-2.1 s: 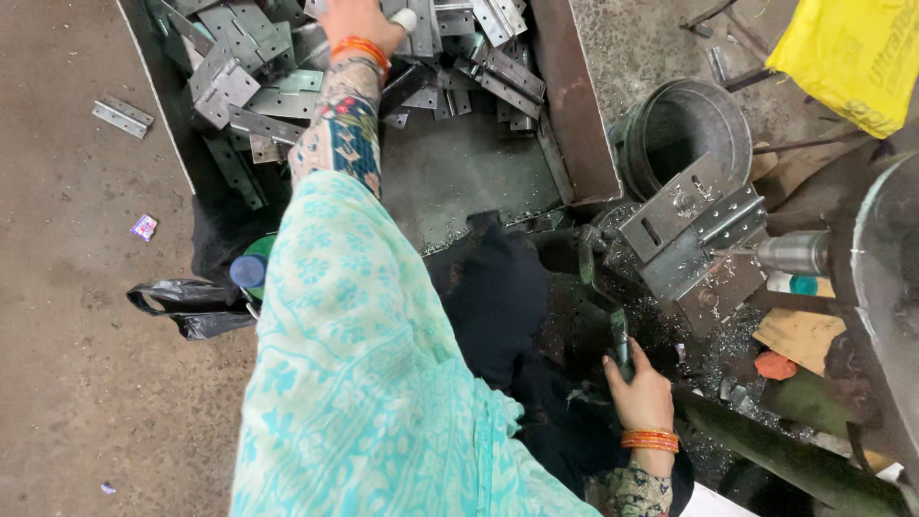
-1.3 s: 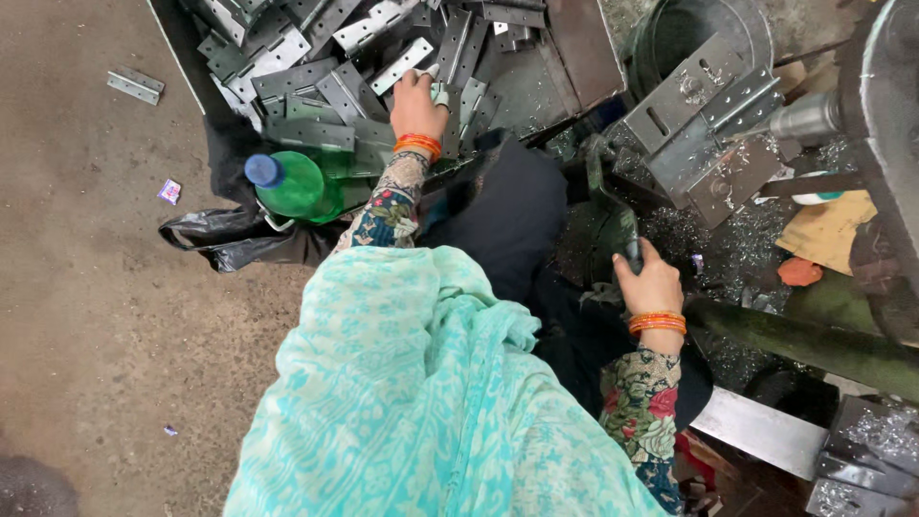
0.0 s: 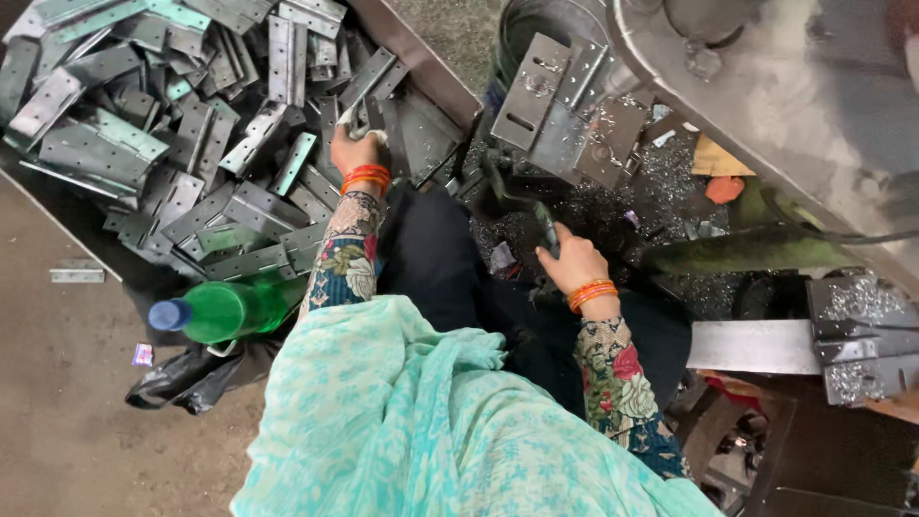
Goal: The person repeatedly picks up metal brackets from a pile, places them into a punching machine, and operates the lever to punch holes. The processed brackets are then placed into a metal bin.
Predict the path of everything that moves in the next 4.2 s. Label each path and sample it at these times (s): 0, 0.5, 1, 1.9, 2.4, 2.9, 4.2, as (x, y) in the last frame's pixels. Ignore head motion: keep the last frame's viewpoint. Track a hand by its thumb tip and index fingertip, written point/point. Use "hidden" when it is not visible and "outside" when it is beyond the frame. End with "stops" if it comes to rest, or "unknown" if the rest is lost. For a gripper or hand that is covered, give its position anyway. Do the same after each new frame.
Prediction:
dark metal machine lever: (546, 227) (554, 232) (551, 231) (549, 233) (537, 255) (534, 260) (541, 247)
steel hinge bracket: (359, 115) (540, 132) (562, 133) (563, 127) (564, 127) (567, 118) (577, 92)
left hand: (377, 130)/(353, 110) (549, 202)/(562, 163) (539, 176)/(561, 156) (536, 182)/(551, 169) (540, 171)/(554, 152) (553, 151)/(550, 136) (564, 132)/(561, 111)
right hand: (537, 250)/(556, 224) (542, 253)/(558, 226) (539, 253)/(561, 224) (538, 256)/(561, 228) (523, 279)/(549, 249) (520, 281)/(548, 251) (528, 271)/(550, 244)

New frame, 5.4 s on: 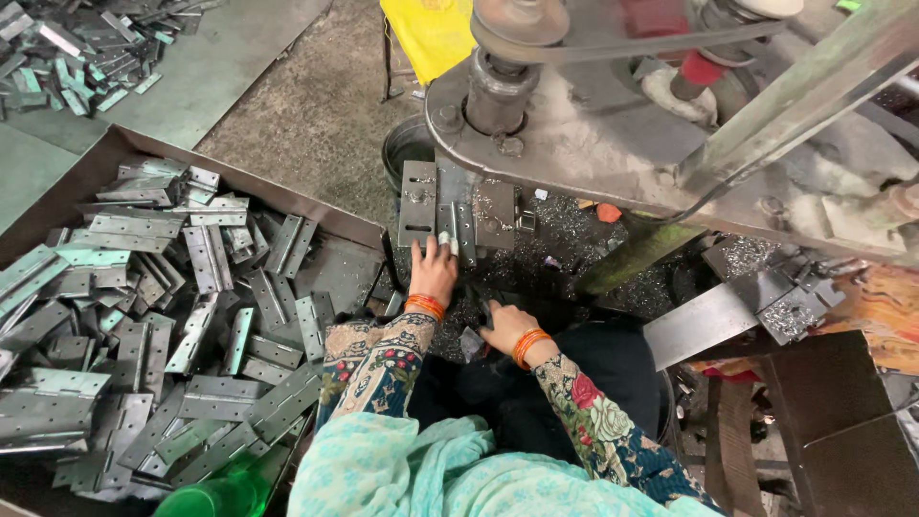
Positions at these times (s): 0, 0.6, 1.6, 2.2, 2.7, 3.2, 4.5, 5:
steel hinge bracket: (455, 230) (452, 233) (446, 228) (454, 231) (477, 226) (486, 241) (451, 207) (494, 236)
left hand: (450, 267)/(448, 256) (442, 280)/(443, 258) (439, 265)/(436, 252) (447, 259)/(448, 247) (449, 235)/(447, 231) (457, 243)/(458, 237) (447, 254)/(445, 245) (458, 241)/(461, 232)
right hand: (482, 331)/(492, 310) (486, 342)/(493, 308) (649, 432)/(634, 412) (718, 456)/(665, 406) (529, 267)/(529, 247) (616, 239)/(653, 190) (836, 318)/(857, 278) (532, 276)/(539, 248)

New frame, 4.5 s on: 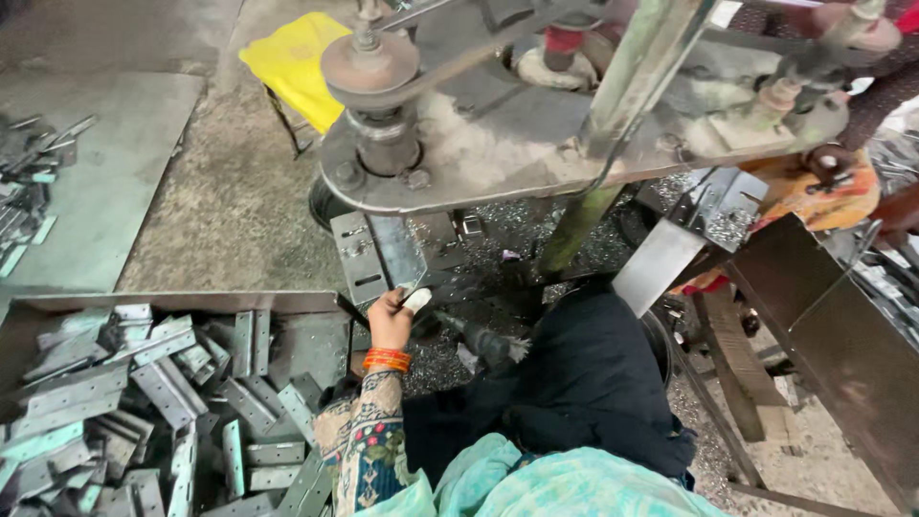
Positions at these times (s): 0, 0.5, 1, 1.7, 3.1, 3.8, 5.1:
dark metal machine lever: (470, 333) (470, 333) (470, 333) (458, 305) (472, 332) (470, 335) (454, 324)
steel hinge bracket: (401, 256) (440, 270) (422, 263) (412, 255) (388, 231) (370, 218) (393, 229)
left hand: (413, 302)/(408, 294) (417, 288)/(417, 278) (409, 272)/(397, 258) (424, 288)/(419, 272) (412, 260)/(408, 253) (419, 251)/(410, 244) (323, 389)/(290, 391)
right hand: (771, 262)/(777, 217) (496, 300)/(493, 271) (480, 270)/(484, 258) (466, 322)/(458, 287) (474, 351)/(482, 320) (475, 355)/(482, 322) (467, 348)/(469, 320)

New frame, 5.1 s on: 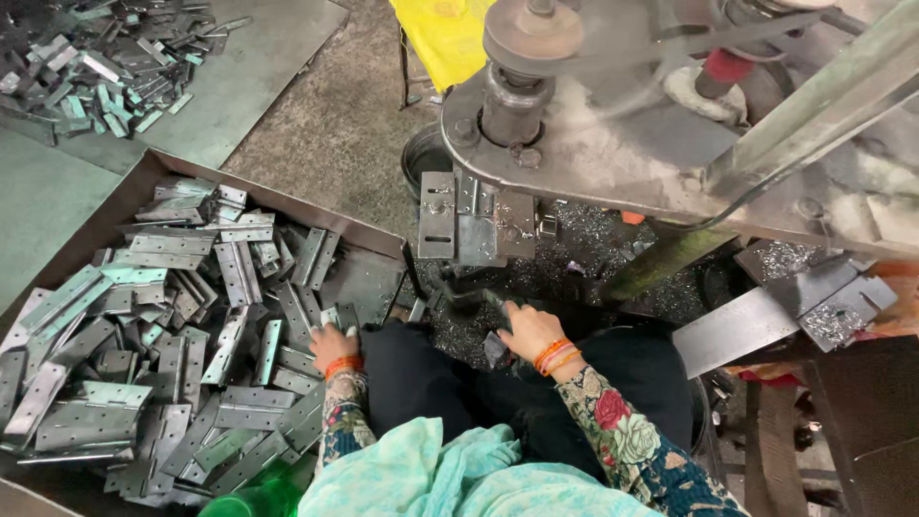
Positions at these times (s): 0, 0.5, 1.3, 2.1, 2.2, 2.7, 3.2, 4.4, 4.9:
dark metal machine lever: (495, 304) (499, 305) (492, 306) (496, 300) (498, 303) (503, 324) (510, 327) (501, 301) (507, 334)
steel hinge bracket: (339, 322) (342, 325) (425, 216) (475, 223) (475, 223) (476, 222) (481, 209) stops
left hand: (355, 328)/(326, 320) (345, 329)/(313, 319) (430, 241)/(416, 223) (474, 271)/(488, 250) (472, 268)/(488, 248) (469, 264)/(486, 244) (466, 261)/(484, 238) (473, 235)/(470, 225) (477, 235)/(472, 225)
right hand: (501, 333)/(511, 307) (501, 334)/(513, 312) (494, 329)/(505, 306) (504, 331)/(512, 298) (506, 338)/(514, 302) (505, 346)/(518, 313) (509, 358)/(522, 319) (508, 327)/(521, 301) (508, 350)/(522, 321)

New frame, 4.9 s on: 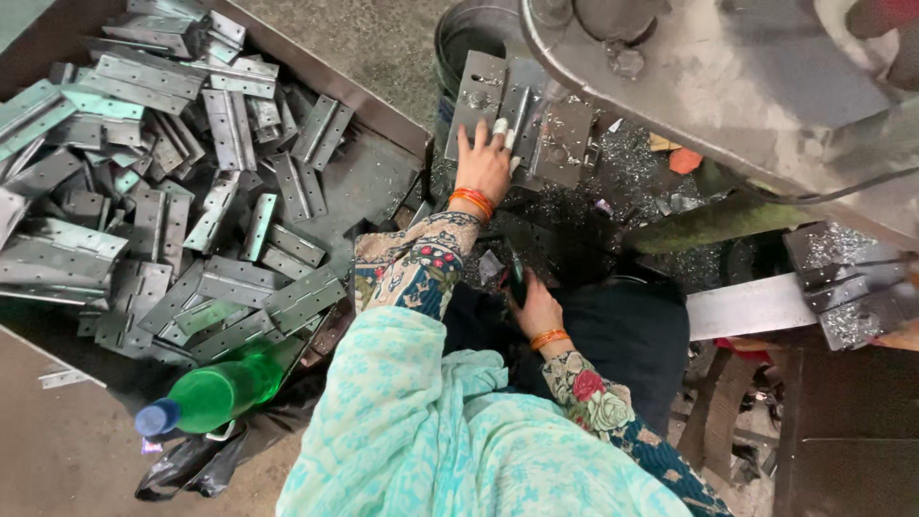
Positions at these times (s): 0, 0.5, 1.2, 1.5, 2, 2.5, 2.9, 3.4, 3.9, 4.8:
dark metal machine lever: (515, 276) (518, 260) (520, 250) (516, 274) (523, 252) (529, 260) (538, 255) (538, 255) (523, 221) (521, 261)
steel hinge bracket: (520, 122) (519, 112) (516, 85) (526, 89) (513, 129) (517, 149) (526, 186) (525, 150) (513, 143) (514, 117)
left hand: (504, 155)/(499, 142) (507, 149)/(509, 134) (509, 132)/(505, 111) (511, 131)/(509, 113) (499, 183)/(491, 169) (500, 189)/(500, 176) (505, 182)/(495, 169) (482, 149)/(480, 121) (496, 181)/(497, 163) (505, 155)/(501, 140)
right hand: (503, 287)/(525, 260) (514, 280)/(532, 252) (514, 272)/(531, 242) (503, 291)/(524, 260) (513, 269)/(529, 241) (515, 273)/(534, 244) (551, 218)/(570, 189) (549, 190)/(546, 168) (516, 232)/(526, 190) (513, 280)/(531, 251)

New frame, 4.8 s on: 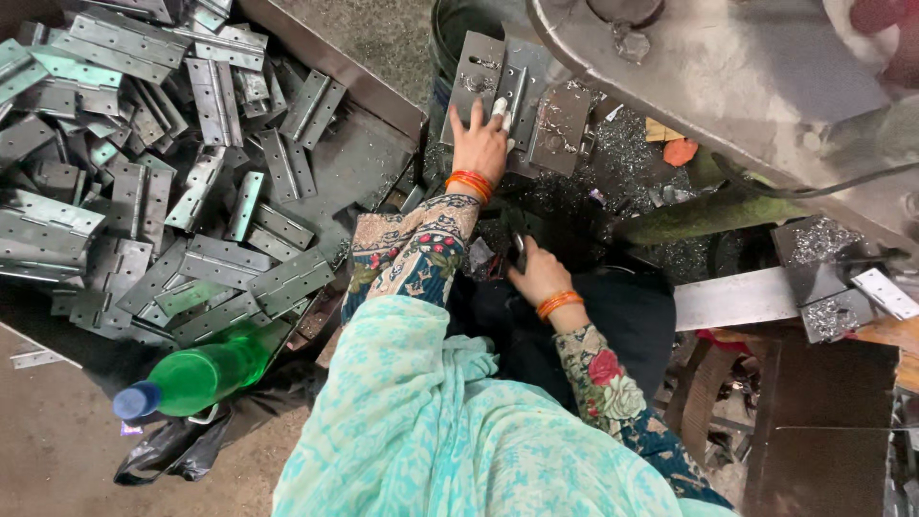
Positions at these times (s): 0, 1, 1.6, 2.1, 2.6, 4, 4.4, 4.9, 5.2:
dark metal machine lever: (518, 248) (512, 246) (502, 258) (503, 263) (513, 243) (491, 247) (499, 240) (507, 241) (507, 244)
steel hinge bracket: (515, 103) (514, 105) (512, 97) (521, 77) (518, 72) (511, 71) (511, 71) (511, 71) (511, 62)
steel hinge bracket: (293, 281) (293, 281) (293, 281) (293, 281) (293, 281) (219, 256) (299, 120) (491, 129) (498, 121)
left hand: (505, 142)/(502, 127) (502, 146)/(496, 142) (503, 148)/(500, 140) (509, 128)/(508, 118) (513, 132)/(503, 114) (294, 259)/(286, 240) (323, 150)/(308, 123) (498, 183)/(493, 158) (498, 171)/(495, 158)

